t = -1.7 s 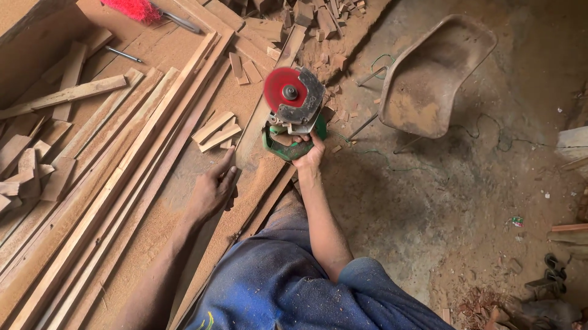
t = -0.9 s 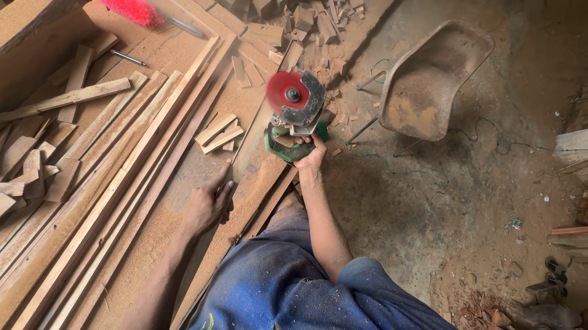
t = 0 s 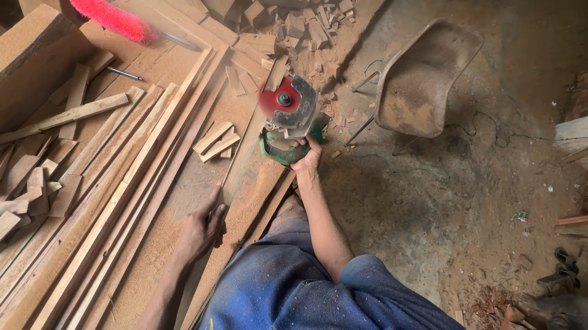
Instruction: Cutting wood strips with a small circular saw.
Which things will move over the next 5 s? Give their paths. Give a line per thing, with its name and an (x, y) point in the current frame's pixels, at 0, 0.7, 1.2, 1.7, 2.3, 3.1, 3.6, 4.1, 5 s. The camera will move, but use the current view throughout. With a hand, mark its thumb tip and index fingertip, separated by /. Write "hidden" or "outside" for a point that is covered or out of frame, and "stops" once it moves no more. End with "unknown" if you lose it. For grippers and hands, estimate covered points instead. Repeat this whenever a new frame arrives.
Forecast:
green circular saw with red blade: (289, 117) (290, 117) (294, 113) (248, 131) (227, 141) (224, 130) (291, 100) (293, 118) (280, 120)
long thin wood strip: (227, 191) (223, 204) (196, 207) (126, 224) (127, 232) (130, 243) (50, 291) (206, 206) (231, 167)
left hand: (225, 209)/(221, 187) (218, 224)/(214, 203) (176, 252)/(177, 233) (120, 240)/(123, 219) (121, 233)/(130, 215) (137, 249)/(144, 233) (17, 297)/(20, 274) (195, 232)/(197, 216) (230, 167)/(229, 147)
right hand: (308, 131)/(308, 132) (309, 130)/(307, 131) (315, 125)/(312, 125) (271, 126)/(266, 104) (242, 139)/(233, 106) (241, 122)/(239, 103) (317, 110)/(311, 109) (312, 133)/(310, 129) (298, 133)/(296, 134)

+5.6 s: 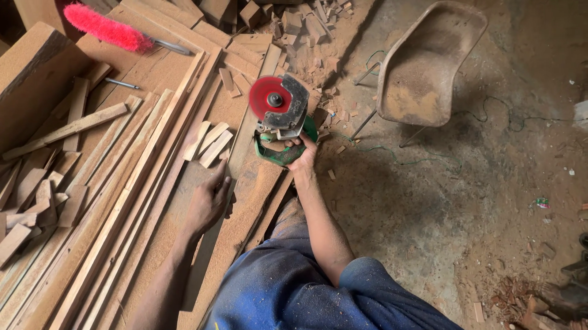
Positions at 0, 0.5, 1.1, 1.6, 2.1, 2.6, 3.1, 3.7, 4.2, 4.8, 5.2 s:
green circular saw with red blade: (282, 117) (282, 117) (279, 118) (278, 116) (277, 118) (283, 117) (283, 119) (259, 120) (232, 147) (229, 136) (252, 91)
long thin wood strip: (231, 174) (232, 176) (228, 187) (226, 194) (219, 206) (188, 214) (171, 211) (143, 214) (151, 219) (162, 228) (120, 247)
left hand: (230, 180)/(226, 160) (228, 184)/(226, 162) (226, 196)/(221, 174) (224, 206)/(218, 184) (216, 223)/(210, 200) (166, 270)/(169, 248) (131, 276)/(149, 259) (133, 234)/(135, 216) (140, 225)/(144, 210) (151, 224)/(159, 216) (121, 252)/(107, 228)
right hand: (302, 131)/(300, 132) (302, 129)/(301, 133) (300, 130)/(301, 133) (300, 130)/(298, 129) (299, 131)/(297, 132) (306, 131)/(302, 131) (306, 132)/(301, 130) (286, 116)/(285, 105) (244, 142)/(231, 109) (241, 129)/(231, 101) (283, 83)/(278, 79)

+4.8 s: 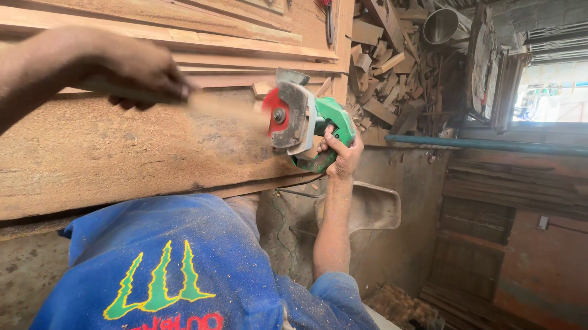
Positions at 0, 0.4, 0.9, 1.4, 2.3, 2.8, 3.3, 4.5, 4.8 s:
green circular saw with red blade: (307, 123) (325, 115) (326, 137) (311, 155) (309, 157) stops
long thin wood strip: (179, 99) (148, 65) (192, 108) (266, 153) (306, 150) (298, 151) (286, 151) (294, 146) (297, 149)
left hand: (188, 88)/(184, 86) (146, 71)/(164, 37) (144, 150)/(144, 159) (246, 165)/(252, 145) (287, 160)/(293, 140) (277, 163)/(284, 141) (262, 165)/(268, 142) (273, 158)/(279, 136) (276, 162)/(282, 139)
right hand: (327, 134)/(339, 112) (348, 139)/(345, 131) (332, 162)/(330, 159) (310, 176)/(310, 172) (306, 178)/(304, 179) stops

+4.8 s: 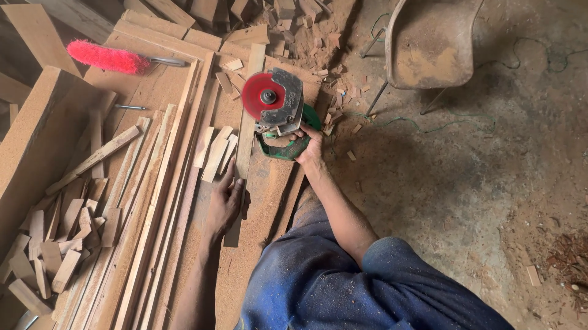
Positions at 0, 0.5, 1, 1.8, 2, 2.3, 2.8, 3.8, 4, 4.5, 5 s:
green circular saw with red blade: (277, 113) (278, 114) (278, 114) (276, 113) (281, 110) (287, 107) (253, 122) (222, 146) (221, 140) (286, 72) (301, 90)
long thin wood strip: (244, 147) (244, 157) (244, 168) (237, 197) (220, 200) (191, 209) (155, 224) (164, 235) (194, 249) (191, 218) (224, 221)
left hand: (243, 180)/(231, 159) (243, 193)/(232, 172) (241, 203)/(231, 183) (236, 228)/(226, 206) (210, 247)/(207, 225) (172, 271)/(183, 263) (146, 242)/(149, 230) (155, 234)/(167, 224) (193, 243)/(203, 239) (206, 236)/(195, 217) (242, 245)/(249, 238)
right hand: (303, 123)/(302, 124) (302, 124)/(302, 126) (303, 124)/(302, 125) (302, 123)/(301, 123) (304, 122)/(305, 121) (311, 115)/(307, 114) (278, 107)/(275, 103) (229, 136)/(220, 116) (231, 127)/(226, 111) (316, 70)/(311, 76) (329, 96)/(324, 98)

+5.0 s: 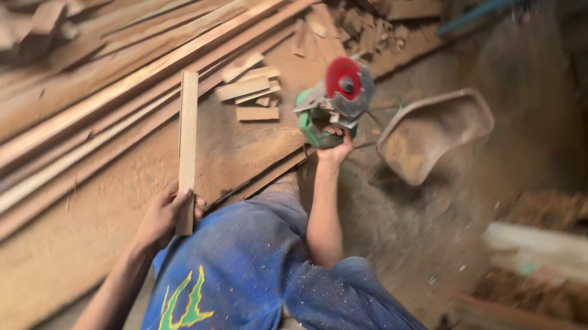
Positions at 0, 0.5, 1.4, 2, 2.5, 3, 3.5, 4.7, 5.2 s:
green circular saw with red blade: (336, 103) (328, 110) (328, 114) (326, 113) (326, 112) (324, 112) (330, 112) (267, 105) (263, 100)
long thin wood strip: (187, 152) (291, 117) (320, 96) (314, 104) (306, 113) (286, 129) (240, 128) (167, 101) (180, 104)
left hand: (188, 190)/(198, 187) (268, 122)/(269, 153) (301, 102)/(287, 131) (296, 116)/(292, 119) (286, 130)/(285, 118) (270, 143)/(270, 128) (199, 154)/(209, 171) (151, 94)/(156, 95) (172, 96)/(174, 108)
right hand: (350, 127)/(346, 125) (342, 131)/(337, 128) (338, 136)/(337, 133) (338, 136)/(336, 136) (339, 135)/(335, 138) (336, 134)/(332, 137) (343, 135)/(338, 134) (290, 109)/(293, 70) (285, 100)/(291, 66)

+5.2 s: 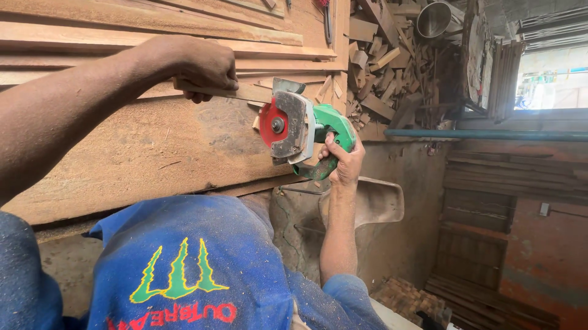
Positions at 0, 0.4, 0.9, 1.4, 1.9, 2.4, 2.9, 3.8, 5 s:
green circular saw with red blade: (303, 129) (308, 120) (344, 137) (331, 142) (320, 148) (325, 146) (324, 151) (326, 149) (320, 156)
long thin wood strip: (234, 92) (225, 128) (180, 102) (214, 41) hidden hidden hidden hidden hidden
bunch of short cut wood pieces: (259, 115) (259, 115) (259, 115) (259, 115) (259, 115) (259, 115) (242, 98) (217, 93) (256, 40)
left hand: (237, 82)/(223, 91) (227, 125)/(213, 127) (168, 115)/(181, 92) (193, 53)/(209, 40) outside (230, 128)/(254, 73) (230, 119)/(247, 82) (232, 93)/(229, 83) (261, 41)/(256, 21)
right hand: (327, 139)/(338, 118) (332, 128)/(341, 113) (361, 159)/(355, 154) (345, 164)/(341, 161) (328, 170)/(329, 173) (333, 171)/(333, 175) (332, 175)/(329, 182) (332, 169)/(328, 178) (326, 178)/(324, 185)

